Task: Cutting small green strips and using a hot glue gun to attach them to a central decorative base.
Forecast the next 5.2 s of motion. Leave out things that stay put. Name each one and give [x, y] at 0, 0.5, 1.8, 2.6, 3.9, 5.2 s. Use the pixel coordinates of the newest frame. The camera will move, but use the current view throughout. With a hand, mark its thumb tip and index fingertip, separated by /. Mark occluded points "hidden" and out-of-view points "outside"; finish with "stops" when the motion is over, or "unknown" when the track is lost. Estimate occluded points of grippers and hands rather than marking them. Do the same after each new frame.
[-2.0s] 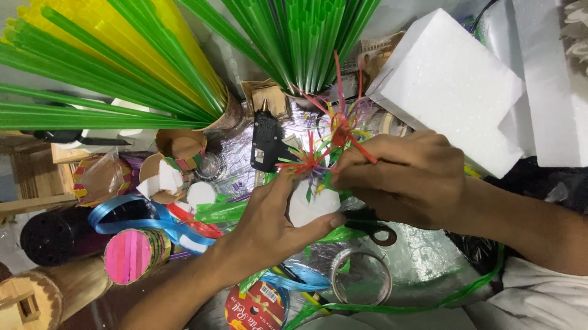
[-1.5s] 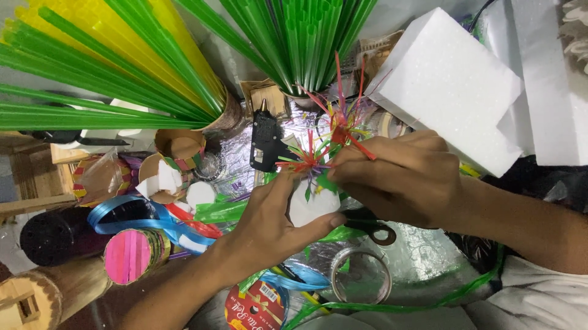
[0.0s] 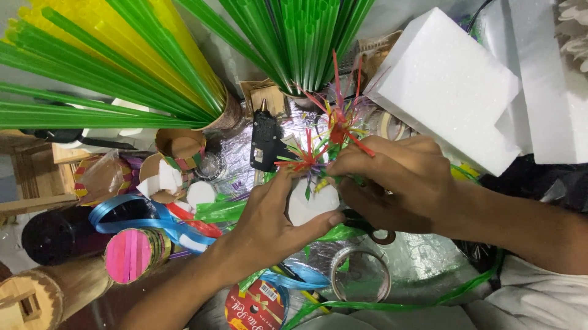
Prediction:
left hand: [335, 217]/[320, 175] [336, 216]/[318, 177] [337, 219]/[314, 184] [338, 220]/[309, 195] [336, 217]/[319, 180] [337, 218]/[316, 181]
right hand: [341, 176]/[336, 173] [339, 181]/[334, 180] [337, 186]/[331, 178] [338, 186]/[331, 183] [324, 186]/[344, 170] [330, 188]/[336, 182]

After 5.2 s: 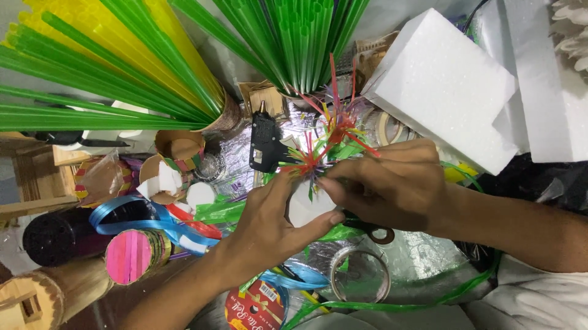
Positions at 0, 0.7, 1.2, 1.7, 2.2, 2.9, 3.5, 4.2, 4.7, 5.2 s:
left hand: [335, 217]/[314, 181] [333, 216]/[316, 167] [334, 217]/[312, 174] [333, 216]/[311, 167] [334, 214]/[313, 173] [335, 218]/[318, 172] [334, 217]/[316, 174] [326, 204]/[304, 164] [331, 212]/[312, 162] [316, 229]/[324, 187]
right hand: [327, 188]/[334, 182] [324, 185]/[326, 164] [336, 187]/[332, 175] [330, 184]/[336, 174] [334, 186]/[329, 176] [330, 182]/[333, 174] [328, 185]/[332, 174] [324, 195]/[334, 183] [327, 178]/[325, 157] [339, 199]/[342, 177]

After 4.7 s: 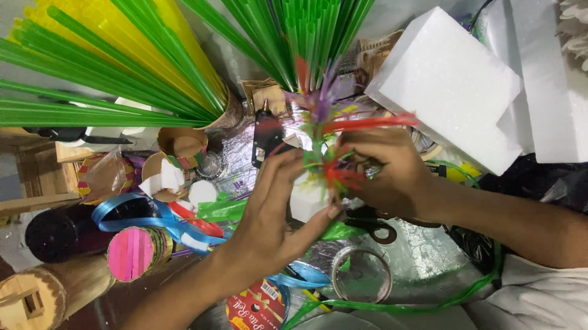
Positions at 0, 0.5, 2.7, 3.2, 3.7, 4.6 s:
colorful straw flower decoration on a white foam base: [322, 165] [322, 178] [328, 197] [299, 163] [317, 166] [310, 162]
left hand: [333, 211]/[314, 161] [317, 228]/[326, 187] [308, 227]/[320, 203] [319, 194]/[300, 161] [325, 211]/[303, 153] [305, 195]/[290, 151]
right hand: [329, 177]/[328, 157] [341, 198]/[345, 177] [366, 160]/[354, 169] [321, 201]/[325, 165] [340, 180]/[325, 160] [323, 205]/[329, 154]

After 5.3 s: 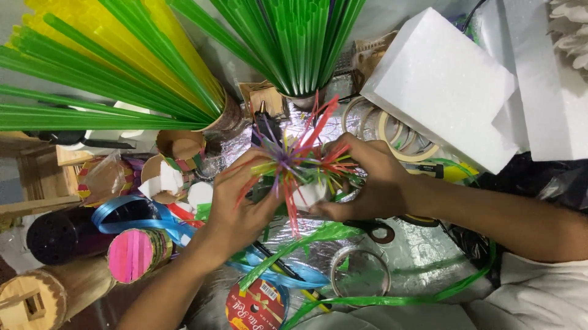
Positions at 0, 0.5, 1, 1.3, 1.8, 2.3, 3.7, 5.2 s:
colorful straw flower decoration on a white foam base: [300, 176] [304, 183] [302, 185] [303, 186] [308, 194] [293, 212] [281, 180] [288, 167]
black hot glue gun: [265, 134] [265, 134] [265, 134] [265, 134] [265, 134] [265, 134] [416, 177] [320, 191]
left hand: [295, 175]/[296, 176] [297, 193]/[290, 180] [300, 192]/[300, 171] [301, 195]/[302, 173] [304, 216]/[295, 184] [287, 229]/[287, 204] [294, 210]/[275, 170] [247, 168]/[251, 165]
right hand: [313, 203]/[324, 159] [316, 207]/[319, 153] [323, 211]/[309, 155] [323, 210]/[317, 152] [333, 168]/[311, 168] [333, 209]/[301, 171] [405, 202]/[385, 175] [349, 217]/[335, 200]

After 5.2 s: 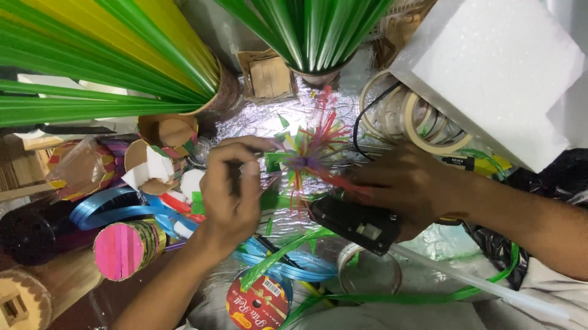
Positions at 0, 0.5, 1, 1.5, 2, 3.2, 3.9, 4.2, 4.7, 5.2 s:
colorful straw flower decoration on a white foam base: [299, 162] [299, 163] [300, 160] [289, 170] [296, 163] [190, 200] [252, 188] [287, 194] [314, 185] [309, 177]
black hot glue gun: [356, 223] [363, 225] [363, 230] [367, 230] [365, 229] [328, 164] [273, 125] [274, 132] stops
left hand: [250, 164]/[254, 159] [284, 163]/[284, 147] [292, 164]/[288, 145] [293, 170]/[293, 146] [294, 166]/[292, 144] [256, 240]/[220, 192] [294, 224]/[261, 165] [319, 213]/[295, 191] [320, 214]/[305, 189] [292, 225]/[282, 211]
right hand: [370, 224]/[352, 200] [379, 230]/[358, 198] [371, 233]/[352, 198] [368, 234]/[351, 204] [369, 234]/[350, 203] [352, 168]/[336, 135] [308, 151]/[295, 98] [345, 191]/[326, 133] [370, 182]/[368, 171] [376, 196]/[379, 199]

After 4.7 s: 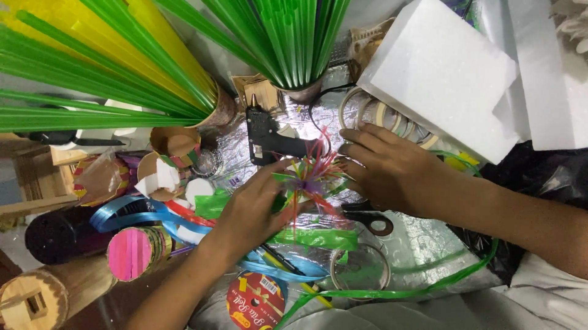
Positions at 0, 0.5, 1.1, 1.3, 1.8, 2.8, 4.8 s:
colorful straw flower decoration on a white foam base: [300, 183] [299, 181] [307, 191] [308, 191] [305, 191] [314, 183] [310, 184]
left hand: [307, 209]/[292, 186] [281, 218]/[272, 206] [291, 233]/[275, 232] [305, 230]/[285, 230] [253, 238]/[254, 231] [97, 77]/[68, 83] unknown
right hand: [350, 180]/[347, 170] [361, 195]/[363, 198] [329, 207]/[345, 212] [329, 210]/[344, 211] [325, 210]/[347, 210] [338, 216]/[346, 207] [327, 212]/[330, 204]

